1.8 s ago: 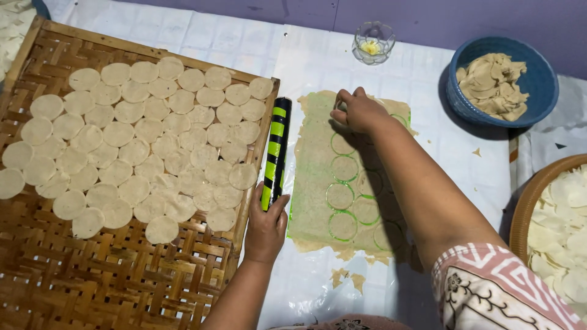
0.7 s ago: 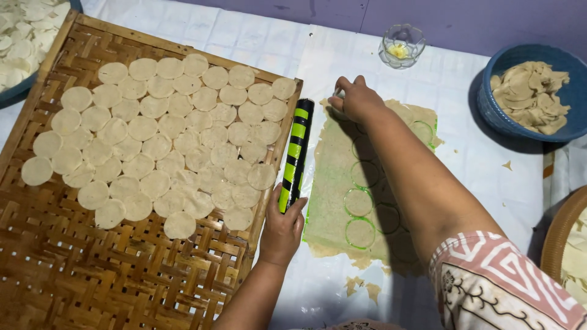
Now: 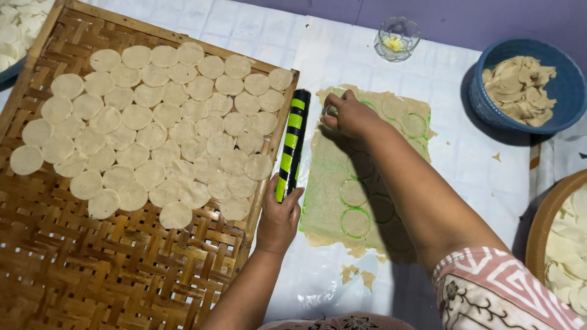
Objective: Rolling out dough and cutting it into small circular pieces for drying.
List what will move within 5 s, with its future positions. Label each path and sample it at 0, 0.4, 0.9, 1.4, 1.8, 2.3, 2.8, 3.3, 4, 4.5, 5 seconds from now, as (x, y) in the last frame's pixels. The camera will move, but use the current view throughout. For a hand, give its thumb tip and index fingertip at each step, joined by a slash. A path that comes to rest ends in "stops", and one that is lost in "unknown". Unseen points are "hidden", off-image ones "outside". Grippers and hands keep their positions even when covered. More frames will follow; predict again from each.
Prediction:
clear plastic cutter cup: (332, 111) (332, 112) (328, 139) (329, 138) (321, 167) (322, 164) (317, 198) (315, 199) (427, 272) (471, 234) (478, 240)
green and black striped rolling pin: (292, 147) (292, 146) (290, 148) (289, 148) (287, 148) (289, 147) (288, 148) (288, 149) (294, 153) (302, 151) (303, 152)
right hand: (323, 117)/(329, 107) (324, 120)/(329, 109) (320, 144)/(325, 135) (321, 144)/(325, 135) (313, 172)/(318, 163) (314, 172)/(318, 160) (308, 206)/(312, 193) (308, 207)/(312, 194) (414, 273)/(429, 260) (456, 232)/(481, 210) (422, 254)/(427, 250)

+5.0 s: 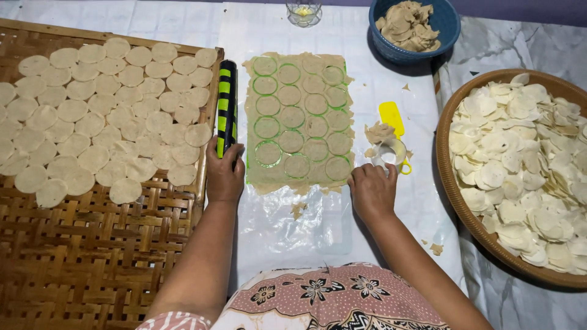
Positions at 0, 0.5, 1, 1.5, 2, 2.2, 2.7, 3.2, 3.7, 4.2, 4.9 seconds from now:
clear plastic cutter cup: (390, 153) (390, 153) (365, 169) (369, 100) (373, 92) stops
left hand: (239, 158)/(243, 146) (239, 158)/(243, 145) (240, 158)/(244, 145) (239, 160)/(244, 147) (237, 158)/(241, 146) (236, 158)/(239, 145) (235, 159)/(238, 146) (233, 160)/(237, 146) (235, 160)/(237, 147) (233, 161)/(236, 148) (228, 157)/(231, 142)
right hand: (351, 180)/(355, 175) (320, 188)/(321, 182) (357, 184)/(367, 151) (367, 106)/(375, 81) (354, 153)/(355, 151) (348, 160)/(351, 159) (313, 170)/(319, 167) (324, 193)/(325, 188) (275, 206)/(277, 198) (274, 172)/(281, 166) (242, 143)/(241, 146)

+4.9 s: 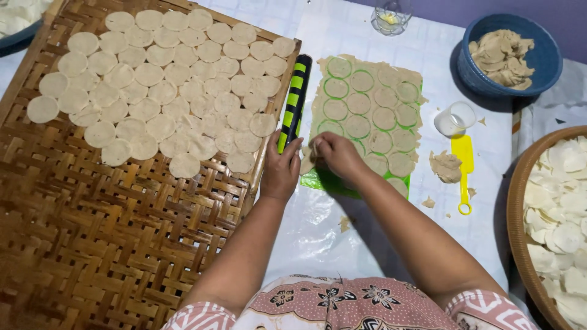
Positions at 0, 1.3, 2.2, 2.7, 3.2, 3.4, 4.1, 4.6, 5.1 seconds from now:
clump of dough trimmings: (308, 159) (313, 104) (353, 62) (364, 77) (399, 71) (429, 66) (422, 98) (429, 104) (436, 111)
left hand: (297, 153)/(303, 139) (297, 150)/(303, 136) (300, 153)/(305, 134) (305, 154)/(307, 132) (328, 148)/(319, 127) (334, 144)/(328, 120) (397, 108)/(394, 94) (404, 93)/(406, 89) (404, 138)/(409, 138)
right hand: (314, 143)/(311, 144) (316, 105)/(318, 102) (353, 59)/(357, 54) (372, 72)/(363, 66) (410, 65)/(411, 55) (437, 67)/(442, 47) (437, 97)/(440, 89) (437, 108)/(439, 102) (435, 131)/(435, 124)

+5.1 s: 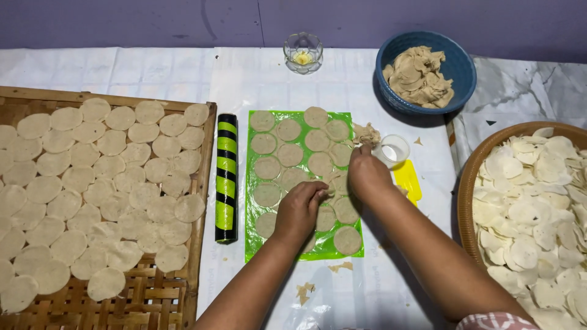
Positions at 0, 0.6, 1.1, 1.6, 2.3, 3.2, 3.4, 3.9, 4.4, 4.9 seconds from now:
left hand: (322, 192)/(327, 190) (301, 178)/(310, 172) (342, 207)/(348, 198) (289, 211)/(293, 201) (261, 209)/(263, 198) (274, 220)/(280, 211) (269, 225)/(276, 216) (243, 203)/(250, 188) (257, 195)/(260, 187) (258, 197)/(264, 186)
right hand: (360, 164)/(359, 156) (367, 204)/(372, 207) (350, 197)/(344, 199) (376, 208)/(376, 192) (295, 189)/(293, 184) (293, 227)/(288, 217) (312, 212)/(306, 210) (271, 147)/(281, 143) (285, 141)/(284, 137) (268, 142)/(271, 142)

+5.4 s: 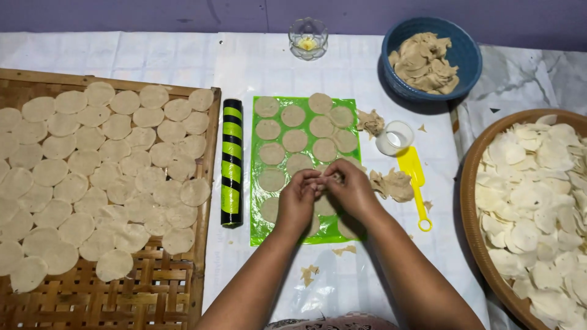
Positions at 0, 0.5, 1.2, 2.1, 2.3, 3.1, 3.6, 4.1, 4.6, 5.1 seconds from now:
green and black striped rolling pin: (231, 163) (231, 163) (231, 163) (231, 163) (231, 163) (231, 163) (231, 163) (231, 163) (231, 163) (249, 150)
yellow plastic spatula: (414, 178) (414, 178) (414, 178) (414, 178) (414, 178) (414, 178) (414, 178) (414, 178) (414, 178) (435, 180)
left hand: (314, 186)/(319, 173) (281, 187)/(281, 172) (275, 197)/(266, 176) (269, 198)/(263, 179) (269, 198)/(263, 179) (268, 198)/(263, 181) (273, 198)/(268, 179) (274, 195)/(268, 176) (271, 195)/(268, 176) (252, 192)/(256, 180)
right hand: (323, 184)/(323, 177) (358, 152)/(356, 148) (350, 147)/(350, 145) (403, 173)/(398, 166) (395, 187)/(390, 167) (340, 192)/(345, 185) (367, 175)/(365, 161) (389, 179)/(389, 177) (437, 212)/(436, 194) (438, 212)/(440, 203)

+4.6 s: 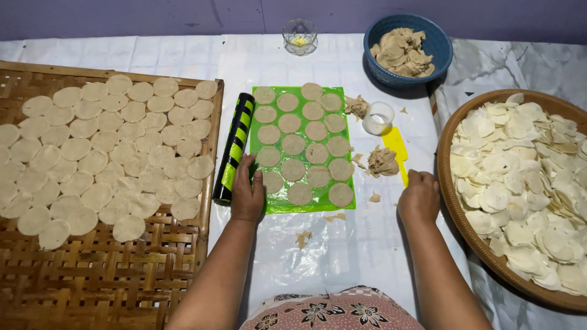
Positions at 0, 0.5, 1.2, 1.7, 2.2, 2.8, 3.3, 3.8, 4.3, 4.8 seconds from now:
yellow plastic spatula: (397, 150) (405, 154) (408, 181) (369, 229) (353, 217) (222, 196) (197, 207) (255, 204) (260, 206) (313, 192)
round dough disc: (340, 194) (340, 194) (340, 194) (340, 194) (338, 194) (212, 182) outside outside stops
left hand: (258, 171)/(255, 156) (242, 174)/(246, 162) (270, 196)/(258, 178) (271, 197)/(256, 181) (261, 198)/(256, 181) (202, 190)/(201, 186) outside outside outside (122, 179)/(91, 156)
right hand: (413, 188)/(411, 173) (412, 186)/(414, 178) (418, 218)/(418, 194) (388, 253)/(382, 235) (372, 241)/(367, 223) (268, 213)/(249, 196) (247, 220)/(230, 206) (288, 209)/(301, 215) (296, 217)/(295, 214) (343, 224)/(342, 207)

